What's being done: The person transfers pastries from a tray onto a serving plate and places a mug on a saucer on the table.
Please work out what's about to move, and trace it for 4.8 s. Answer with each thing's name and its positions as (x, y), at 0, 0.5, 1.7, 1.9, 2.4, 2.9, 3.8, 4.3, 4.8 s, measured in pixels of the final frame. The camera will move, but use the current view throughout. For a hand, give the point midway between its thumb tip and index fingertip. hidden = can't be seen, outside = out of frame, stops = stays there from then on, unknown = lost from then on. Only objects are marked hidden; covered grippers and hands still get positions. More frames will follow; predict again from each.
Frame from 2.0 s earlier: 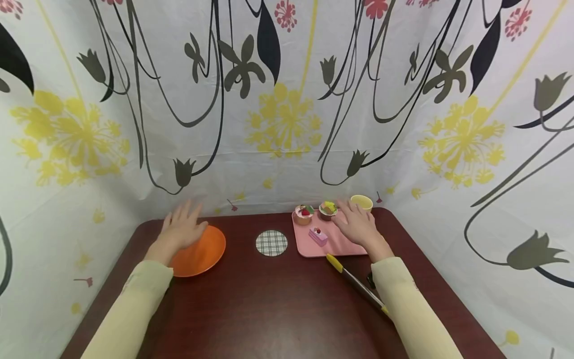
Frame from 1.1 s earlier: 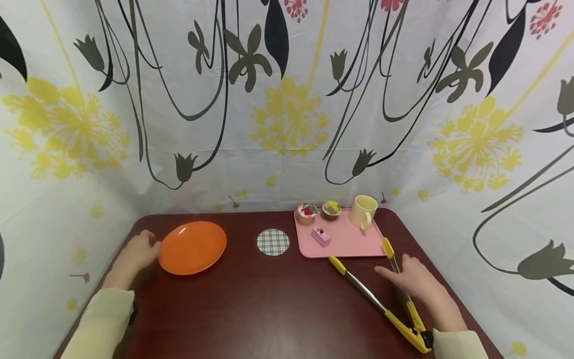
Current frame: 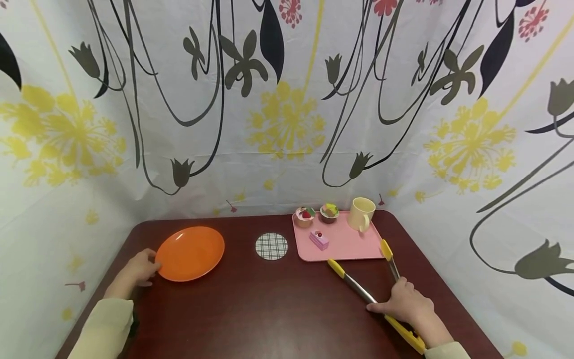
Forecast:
yellow-tipped metal tongs: (391, 302) (388, 299) (349, 265) (347, 265) (349, 264) (350, 264) (346, 261) (339, 256) (326, 250)
pink cake slice: (319, 240) (319, 240) (319, 240) (319, 240) (317, 237) (318, 236) (314, 225) (305, 214) (293, 208)
right hand: (391, 301) (393, 300) (358, 271) (355, 271) (355, 270) (356, 270) (352, 265) (343, 254) (330, 249)

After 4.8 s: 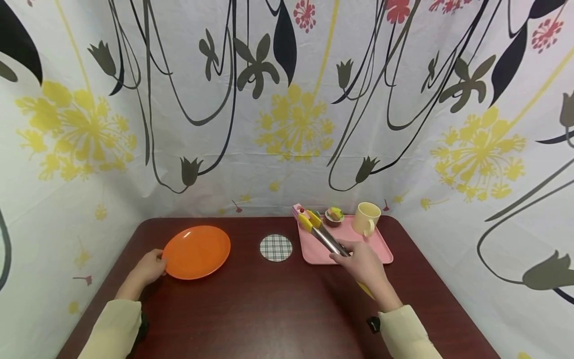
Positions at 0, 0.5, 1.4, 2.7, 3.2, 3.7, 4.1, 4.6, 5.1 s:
yellow-tipped metal tongs: (340, 252) (323, 245) (295, 241) (253, 252) stops
pink cake slice: (300, 210) (281, 206) (251, 206) (210, 227) (210, 230) (209, 231) (209, 233) stops
right hand: (336, 252) (320, 246) (292, 242) (252, 253) stops

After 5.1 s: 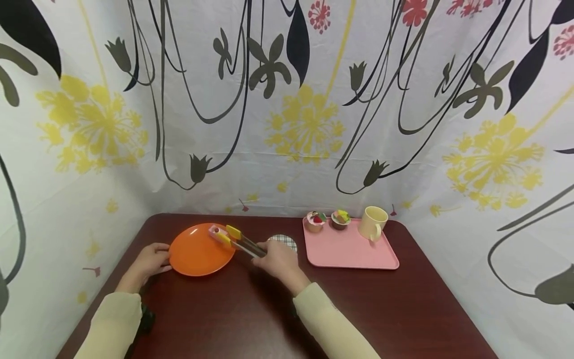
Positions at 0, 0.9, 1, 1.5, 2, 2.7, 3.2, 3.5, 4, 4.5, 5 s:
yellow-tipped metal tongs: (258, 252) (284, 254) (289, 255) (311, 259) (330, 264) (352, 266) (352, 264) (352, 262) (348, 257) (343, 252) (340, 249)
right hand: (259, 254) (283, 253) (289, 253) (310, 261) (330, 267) (353, 271) (354, 270) (353, 267) (349, 262) (344, 257) (339, 251)

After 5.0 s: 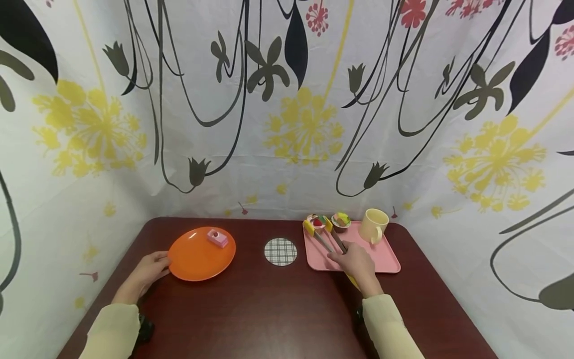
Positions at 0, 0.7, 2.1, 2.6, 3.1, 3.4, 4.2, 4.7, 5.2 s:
yellow-tipped metal tongs: (340, 252) (340, 252) (335, 254) (322, 252) (301, 250) (289, 250) (256, 257) (244, 258) (233, 262)
strawberry cream cupcake: (317, 223) (317, 223) (310, 223) (295, 220) (270, 218) (256, 219) (218, 230) (206, 234) (194, 239)
right hand: (339, 254) (340, 256) (334, 257) (320, 251) (298, 248) (285, 247) (252, 253) (240, 256) (228, 260)

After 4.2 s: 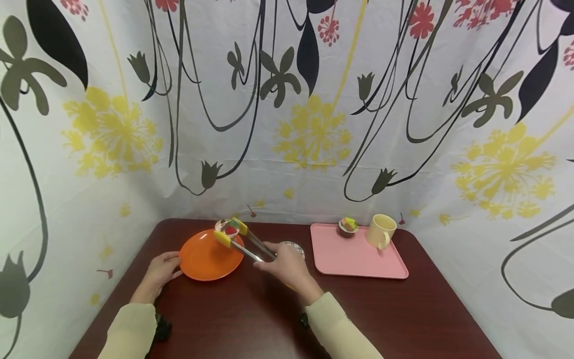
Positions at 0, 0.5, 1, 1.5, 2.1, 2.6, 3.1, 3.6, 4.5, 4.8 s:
yellow-tipped metal tongs: (265, 258) (254, 259) (243, 262) (241, 264) (237, 267) (238, 268) (240, 269) (247, 270) (268, 270) (277, 269)
strawberry cream cupcake: (229, 230) (217, 235) (205, 240) (201, 244) (199, 247) stops
right hand: (262, 253) (250, 257) (239, 260) (235, 263) (231, 265) (233, 268) (236, 269) (241, 266) (261, 265) (271, 264)

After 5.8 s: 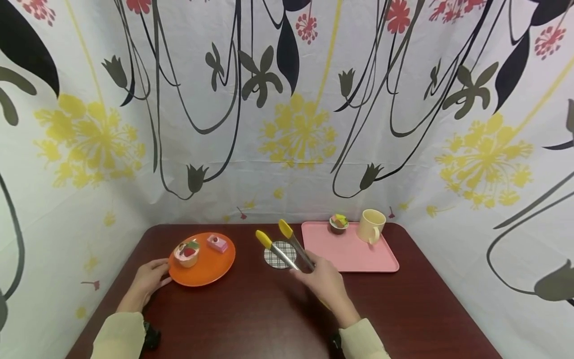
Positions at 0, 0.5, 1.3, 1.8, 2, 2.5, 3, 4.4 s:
yellow-tipped metal tongs: (304, 267) (321, 270) (345, 273) (358, 275) (360, 274) (364, 268) (364, 261) (362, 250)
right hand: (300, 264) (317, 268) (343, 273) (356, 277) (358, 276) (363, 272) (364, 255) (361, 247)

